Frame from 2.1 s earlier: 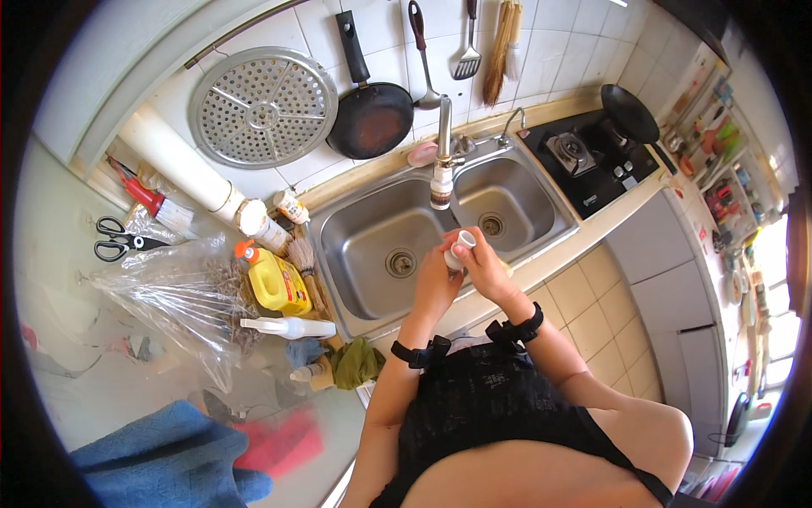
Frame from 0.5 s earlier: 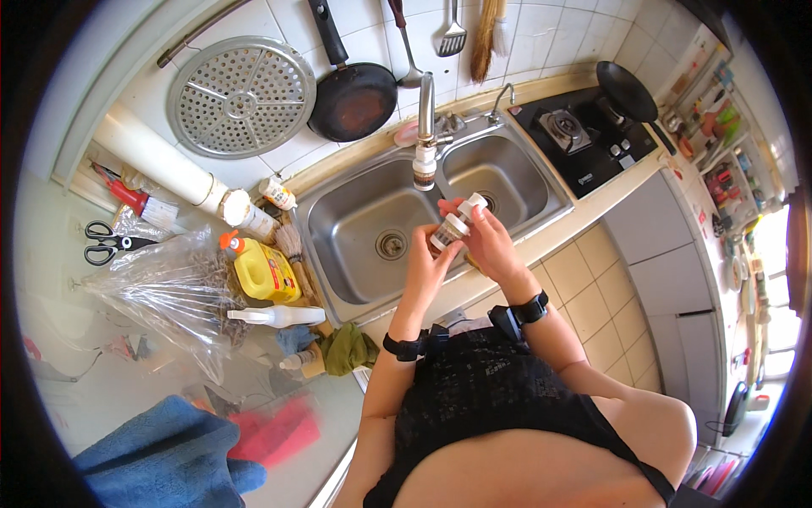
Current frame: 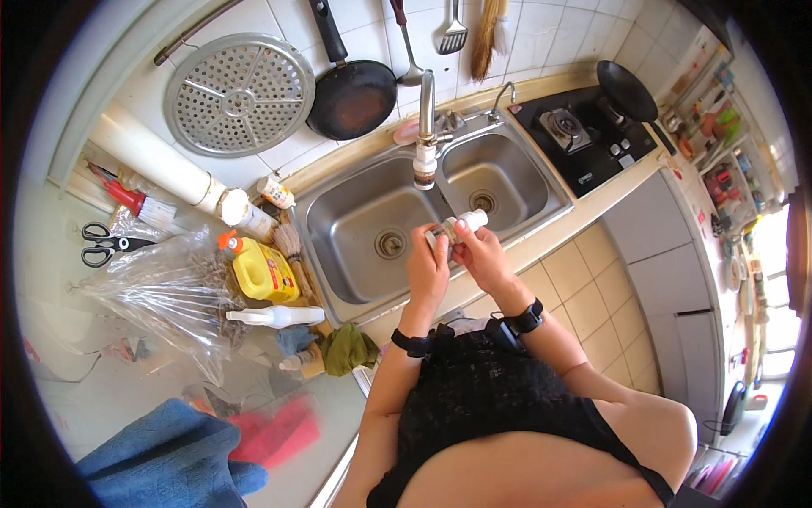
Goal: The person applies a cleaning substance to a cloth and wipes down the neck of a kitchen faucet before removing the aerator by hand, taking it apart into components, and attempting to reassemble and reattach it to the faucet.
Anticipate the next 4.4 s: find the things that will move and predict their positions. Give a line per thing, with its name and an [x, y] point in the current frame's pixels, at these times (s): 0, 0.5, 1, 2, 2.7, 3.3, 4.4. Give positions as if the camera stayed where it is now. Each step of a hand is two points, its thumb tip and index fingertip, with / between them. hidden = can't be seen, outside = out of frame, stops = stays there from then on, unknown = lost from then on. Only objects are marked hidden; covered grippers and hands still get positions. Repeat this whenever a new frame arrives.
white faucet filter aerator: [457, 227] [458, 236] [429, 234] [467, 255] [482, 237] [479, 238] [488, 229]
left hand: [446, 235]/[436, 225] [425, 229]/[432, 235] [445, 239]/[428, 225] [473, 265]/[457, 253] [467, 260]/[463, 243] [474, 255]/[457, 240] [454, 240]/[451, 231]
right hand: [459, 223]/[452, 235] [454, 232]/[449, 228] [456, 231]/[458, 222] [467, 230]/[470, 235] [492, 212]/[490, 227] [473, 216]/[475, 238] [487, 237]/[483, 232]

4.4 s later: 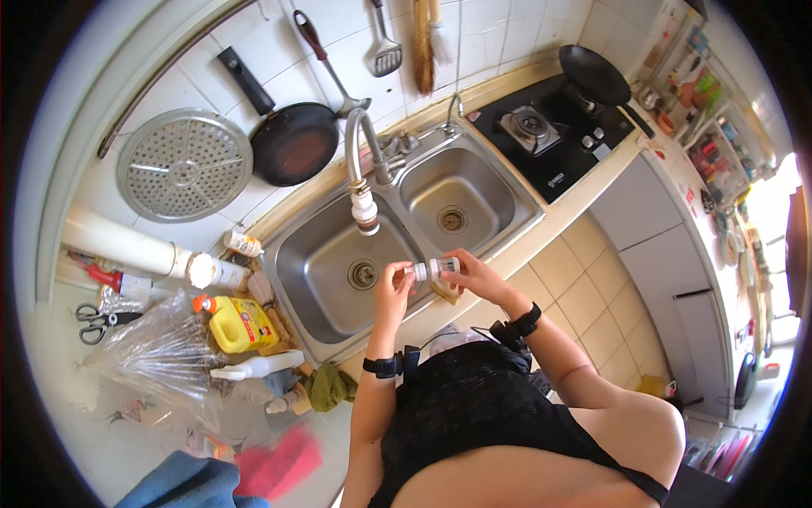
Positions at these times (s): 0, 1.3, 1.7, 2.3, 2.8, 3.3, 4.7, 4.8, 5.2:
white faucet filter aerator: [435, 269] [552, 174] stops
left hand: [413, 273]/[410, 264] [389, 275]/[373, 262] [381, 214]/[344, 198] [382, 207]/[362, 194] [382, 200]/[371, 196] [377, 198]/[373, 199] [358, 233]/[376, 226] [356, 233]/[376, 226] [352, 230]/[375, 224]
right hand: [445, 268]/[443, 260] [531, 185]/[531, 186] [377, 208]/[376, 187] [369, 198]/[380, 184] [364, 196]/[378, 185] [382, 197]/[380, 188] [372, 200]/[367, 202] stops

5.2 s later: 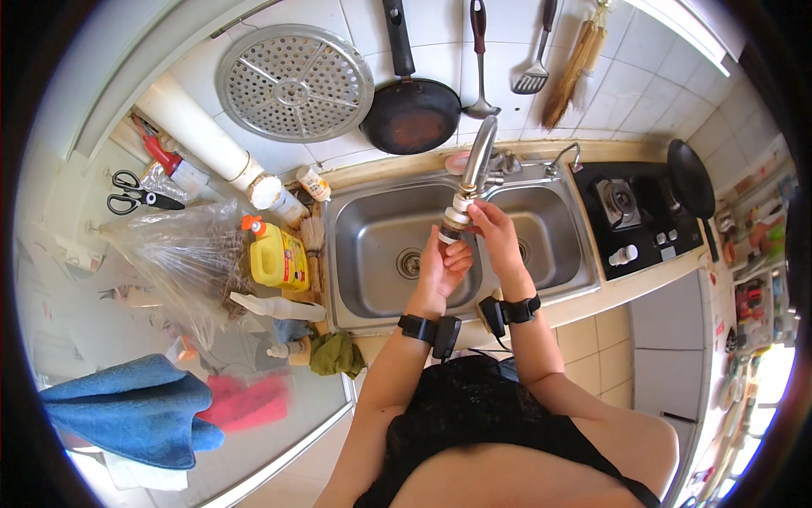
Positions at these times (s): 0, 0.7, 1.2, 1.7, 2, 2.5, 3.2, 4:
left hand: [437, 223]/[461, 229] [443, 229]/[470, 236] [442, 227]/[470, 233] [440, 227]/[462, 229] [445, 228]/[451, 220] [479, 218]/[463, 198] [486, 201]/[484, 203] [474, 220]/[453, 194]
right hand: [475, 206]/[467, 204] [475, 207]/[466, 207] [475, 209]/[467, 206] [475, 204]/[470, 197] [473, 200]/[473, 191] [499, 172]/[489, 169] [485, 151]/[474, 162] [481, 206]/[486, 201]

